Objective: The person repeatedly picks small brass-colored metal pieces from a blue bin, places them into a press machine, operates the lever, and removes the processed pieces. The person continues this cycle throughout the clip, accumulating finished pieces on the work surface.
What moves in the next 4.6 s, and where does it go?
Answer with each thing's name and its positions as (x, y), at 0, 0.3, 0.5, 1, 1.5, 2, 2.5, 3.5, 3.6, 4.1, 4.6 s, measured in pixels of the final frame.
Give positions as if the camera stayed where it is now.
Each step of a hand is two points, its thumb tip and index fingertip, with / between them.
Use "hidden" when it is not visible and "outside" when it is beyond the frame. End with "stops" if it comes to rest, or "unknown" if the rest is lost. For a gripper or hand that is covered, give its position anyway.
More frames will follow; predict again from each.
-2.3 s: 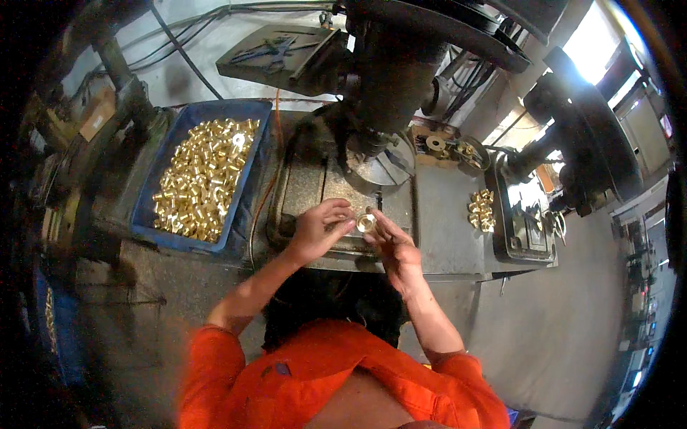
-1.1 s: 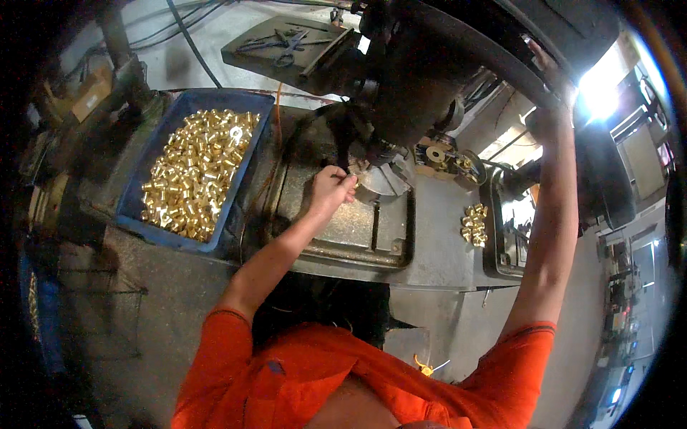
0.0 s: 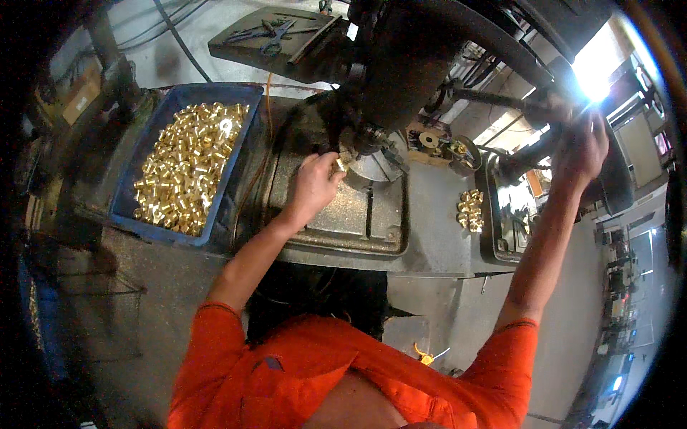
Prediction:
drill press feed lever: (502, 101) (498, 106) (491, 132) (471, 147) (459, 61) stops
brass elbow fitting: (340, 165) (343, 159) (346, 159) (341, 168) (385, 238) (440, 191) hidden hidden hidden hidden hidden
brass elbow fitting: hidden hidden hidden hidden hidden hidden hidden (329, 241) (340, 243) (357, 239) (343, 167)
left hand: (340, 171)/(334, 158) (338, 175)/(344, 164) (339, 176)/(346, 165) (337, 175)/(342, 166) (380, 233)/(394, 218) (270, 188)/(275, 160) (212, 144)/(205, 133) (320, 250)/(326, 230) (328, 250)/(334, 233) (350, 229)/(358, 232) (344, 163)/(338, 164)
right hand: (575, 113)/(569, 114) (574, 119)/(568, 125) (553, 175)/(547, 195) (504, 215)/(507, 220) (380, 249)/(377, 229) (438, 200)/(442, 195) (455, 196)/(461, 188) (358, 256)/(341, 251) (368, 259)/(352, 254) (383, 246)/(370, 243) (447, 216)/(436, 210)

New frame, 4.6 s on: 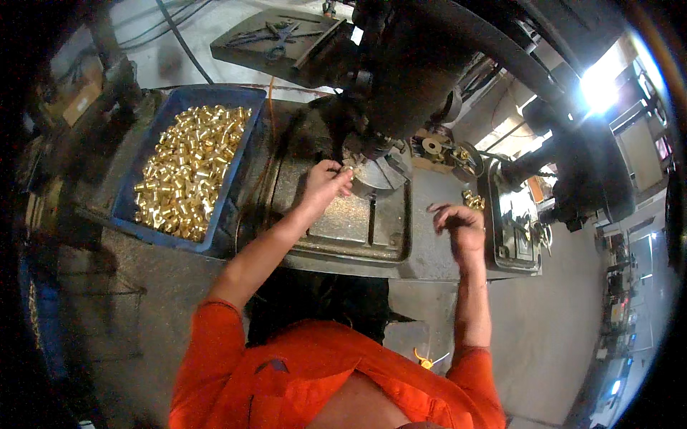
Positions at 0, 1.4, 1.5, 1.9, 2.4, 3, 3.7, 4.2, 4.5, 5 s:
drill press feed lever: (474, 73) (497, 137) (512, 117) (495, 142) (486, 161) hidden hidden hidden hidden hidden
brass elbow fitting: (349, 173) (351, 172) (348, 170) (350, 170) (348, 177) (397, 237) (466, 198) hidden hidden hidden
left hand: (351, 169)/(345, 170) (346, 168)/(342, 168) (349, 175)/(345, 165) (347, 182)/(352, 171) (346, 181)/(351, 170) (384, 234)/(404, 213) (208, 160)/(217, 146) (207, 162)/(216, 154) (211, 159)/(218, 151) (252, 173)/(247, 167)
right hand: (452, 226)/(442, 220) (568, 176)/(552, 185) (589, 134)/(577, 136) (562, 188)/(551, 201) (516, 232)/(526, 231) (391, 252)/(390, 227) (462, 203)/(465, 196) (463, 242)/(463, 231) (461, 248)/(460, 235) (416, 264)/(406, 242)

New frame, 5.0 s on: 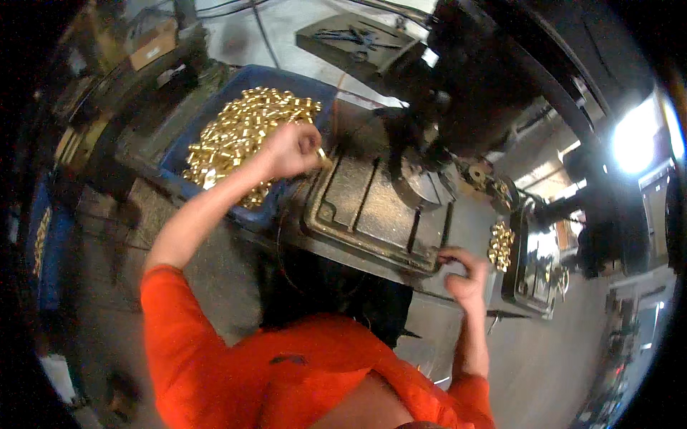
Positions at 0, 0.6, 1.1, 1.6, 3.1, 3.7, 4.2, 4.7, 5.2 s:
drill press feed lever: hidden (526, 112) (526, 112) (526, 112) (559, 144) (519, 192) (526, 113) stops
brass elbow fitting: (322, 159) (394, 251) (396, 208) (399, 186) (407, 180) (407, 175) (423, 217) (484, 231) (490, 236)
left hand: (317, 159)/(313, 152) (389, 249)/(390, 244) (398, 202)/(396, 204) (401, 177)/(395, 178) (401, 187)/(406, 177) (396, 190)/(406, 181) (415, 217)/(428, 206) (408, 216)/(422, 200) (258, 153)/(254, 149)
right hand: (449, 276)/(443, 254) (412, 271)/(399, 258) (446, 254)/(437, 247) (542, 177)/(536, 167) (618, 156)/(612, 150) (530, 261)/(529, 271) (445, 257)/(451, 228) (477, 242)/(476, 230) (485, 243)/(490, 239)

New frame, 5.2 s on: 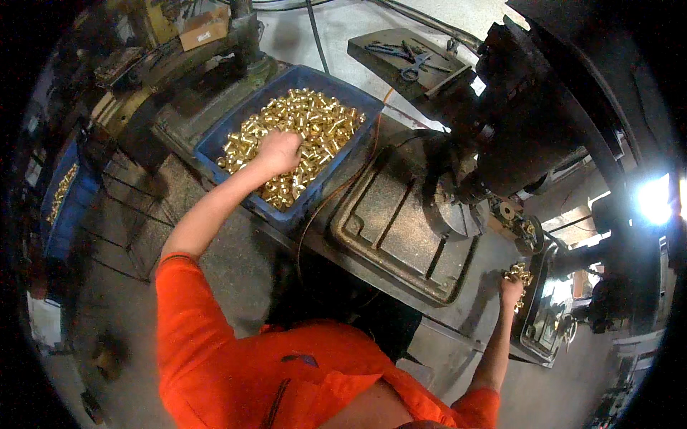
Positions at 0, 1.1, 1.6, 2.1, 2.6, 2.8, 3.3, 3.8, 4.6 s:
drill press feed lever: (564, 157) (564, 157) (564, 157) (564, 157) (564, 157) (564, 157) (564, 157) (578, 188) (568, 173)
brass elbow fitting: hidden (404, 272) (412, 275) (424, 249) (422, 240) (426, 217) (435, 208) (435, 209) (427, 207)
left hand: (297, 154)/(293, 150) (380, 273)/(400, 275) (395, 270)/(413, 272) (418, 248)/(420, 239) (423, 236)/(422, 236) (427, 215)/(424, 214) (433, 205)/(426, 203) (435, 206)/(429, 205) (429, 198)/(425, 198)
right hand: (503, 281)/(508, 277) (422, 297)/(406, 262) (431, 304)/(423, 269) (441, 290)/(446, 253) (425, 284)/(442, 245) (451, 285)/(459, 258) (566, 213)/(567, 190) (632, 222)/(635, 209) (516, 357)/(532, 344)

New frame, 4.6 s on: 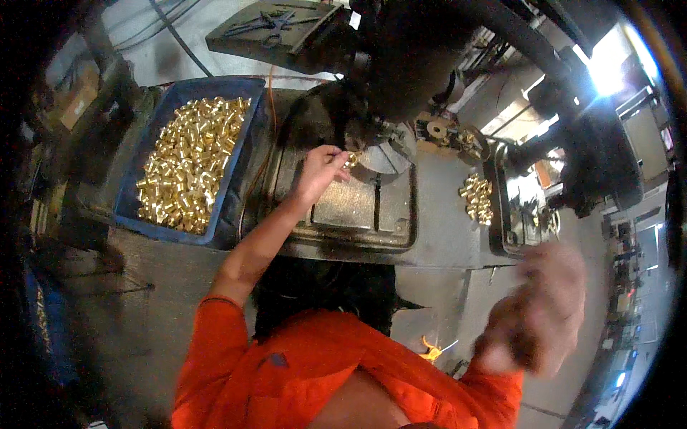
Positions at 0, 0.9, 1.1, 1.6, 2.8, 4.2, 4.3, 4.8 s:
drill press feed lever: (478, 64) (496, 42) (508, 50) (500, 139) hidden (482, 55) stops
brass elbow fitting: (350, 161) (357, 153) (365, 153) (357, 151) (432, 215) (464, 212) stops
left hand: (348, 152)/(345, 153) (351, 170)/(354, 158) (357, 171)/(360, 159) (348, 171)/(358, 158) (402, 230)/(417, 213) (222, 146)/(221, 141) (226, 146)/(220, 139) (228, 141)/(225, 138)
right hand: (489, 308)/(505, 288) (556, 29)/(546, 19) (562, 29)/(554, 21) (560, 231)/(542, 226) (433, 234)/(425, 218) (442, 259)/(438, 240) (439, 261)/(435, 241) (426, 268)/(421, 247)

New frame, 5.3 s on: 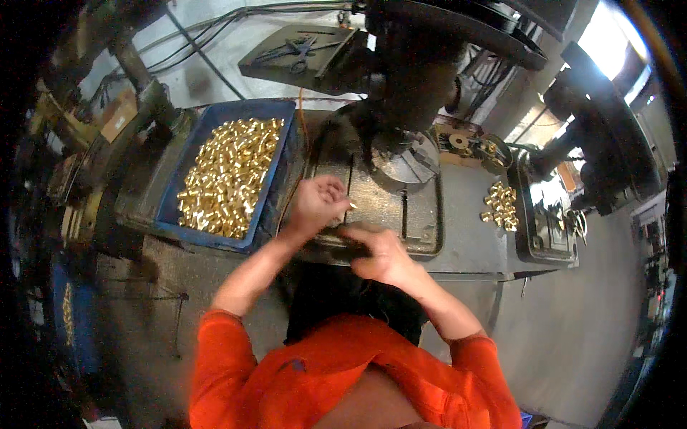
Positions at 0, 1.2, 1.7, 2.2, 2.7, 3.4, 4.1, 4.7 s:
drill press feed lever: (473, 64) (473, 64) (473, 64) (473, 64) (473, 64) (485, 134) (513, 86) (487, 142)
brass elbow fitting: (348, 207) (367, 241) (392, 240) (380, 185) (378, 176) (380, 175) (377, 170) (380, 167)
left hand: (345, 201)/(341, 194) (367, 227)/(363, 222) (385, 234)/(393, 238) (378, 178)/(379, 180) (377, 170)/(375, 172) (380, 170)/(375, 170) (379, 177)/(374, 164) (379, 183)/(381, 173)
right hand: (360, 263)/(347, 234) (379, 259)/(372, 249) (416, 253)/(400, 244) (449, 233)/(443, 231) (504, 105)/(494, 92) (558, 212)/(548, 220) (588, 82)/(579, 84) (541, 207)/(538, 225)

